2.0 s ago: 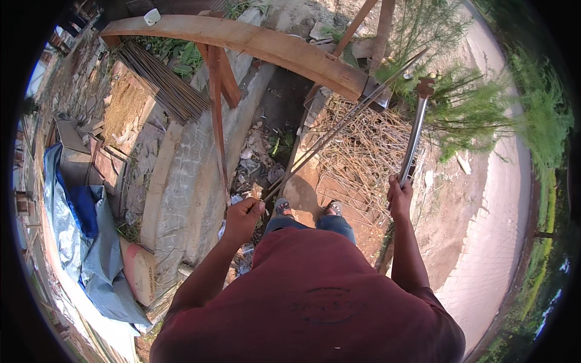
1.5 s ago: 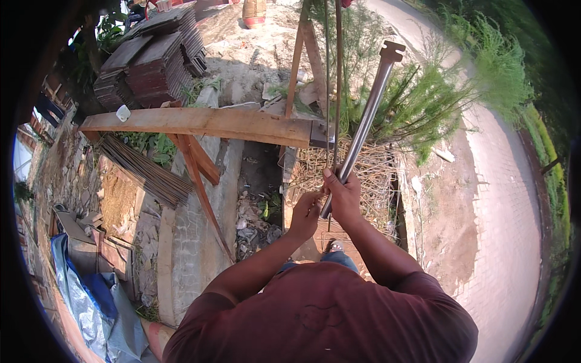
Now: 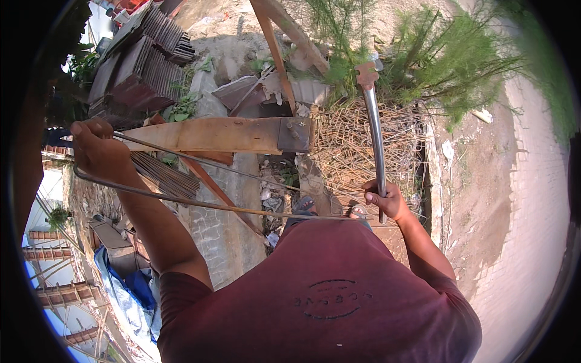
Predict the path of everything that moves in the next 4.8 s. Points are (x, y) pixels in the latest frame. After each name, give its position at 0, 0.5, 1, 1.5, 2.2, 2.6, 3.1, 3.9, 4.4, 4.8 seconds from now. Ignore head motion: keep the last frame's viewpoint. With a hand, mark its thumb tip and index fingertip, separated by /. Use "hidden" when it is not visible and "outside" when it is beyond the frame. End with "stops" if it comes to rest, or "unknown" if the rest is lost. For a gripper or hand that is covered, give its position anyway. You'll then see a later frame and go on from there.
bent steel rebar rod: (231, 186) (218, 155) (264, 141) (264, 152) (253, 140) (248, 140) (260, 145) (274, 158) stops
steel rebar bending wrench: (376, 138) (364, 157) (391, 108) (349, 100) (342, 97) (324, 99) (374, 115) (362, 109) stops
left hand: (71, 130)/(97, 137) (99, 82)/(118, 94) (182, 118)/(183, 127) (198, 144)/(198, 148) (196, 131)/(193, 131) (187, 130)/(185, 131) (188, 128)/(177, 139) (181, 133)/(178, 141) stops
right hand: (367, 196)/(365, 189) (360, 215)/(359, 210) (379, 158)/(387, 162) (363, 141)/(374, 140) (357, 143)/(367, 144) (339, 140)/(350, 140) (404, 130)/(417, 131) (373, 71)/(371, 70) (371, 74)/(374, 72) (371, 73)/(368, 70)

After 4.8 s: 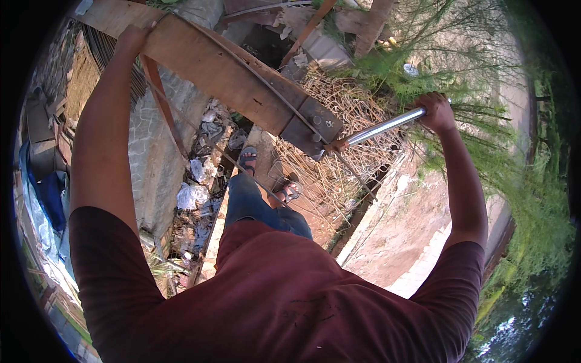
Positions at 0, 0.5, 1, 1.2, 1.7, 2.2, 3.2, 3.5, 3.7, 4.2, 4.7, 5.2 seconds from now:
bent steel rebar rod: (243, 104) (244, 103) (239, 103) (234, 94) (237, 81) (246, 71) (245, 63) (252, 54) (257, 39) (240, 71) (242, 71) (237, 79)
steel rebar bending wrench: (381, 127) (382, 125) (381, 131) (378, 146) (336, 196) (341, 188) (339, 148) (401, 137) (447, 130) (386, 98) (381, 111) (371, 104)
left hand: (156, 25)/(139, 34) (155, 23)/(139, 34) (156, 21)/(140, 32) (160, 18)/(144, 27) (161, 20)/(149, 28) (170, 16)/(161, 24) (147, 35)/(145, 23) (164, 2)/(168, 2) outside (161, 15)/(154, 19) (170, 17)/(163, 18) (167, 19)/(158, 20)
right hand: (419, 107)/(420, 103) (420, 106)/(418, 102) (419, 116)/(419, 115) (419, 147)/(420, 145) (355, 245)/(355, 246) (357, 237)/(359, 235) (310, 200)/(314, 211) (336, 187)/(337, 204) (364, 173)/(359, 188) (342, 149)/(341, 161) (345, 153)/(343, 166) (345, 153)/(344, 167)

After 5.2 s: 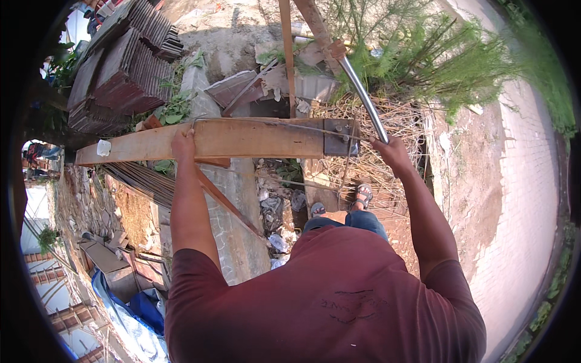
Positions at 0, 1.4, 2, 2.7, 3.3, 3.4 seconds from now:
bent steel rebar rod: (271, 145) (289, 150) (287, 149) (284, 150) (289, 153) (289, 153)
steel rebar bending wrench: (363, 98) (387, 109) (384, 107) (380, 106) stops
left hand: (192, 130)/(185, 135) (288, 118)/(285, 119) (295, 124)/(289, 120) (286, 124)/(282, 116) (286, 127)/(284, 120) (286, 127)/(284, 121)
right hand: (372, 141)/(380, 151) (390, 69)/(397, 66) (397, 69)/(395, 68) (388, 66)/(393, 65) (377, 65)/(384, 61) (377, 65)/(384, 61)

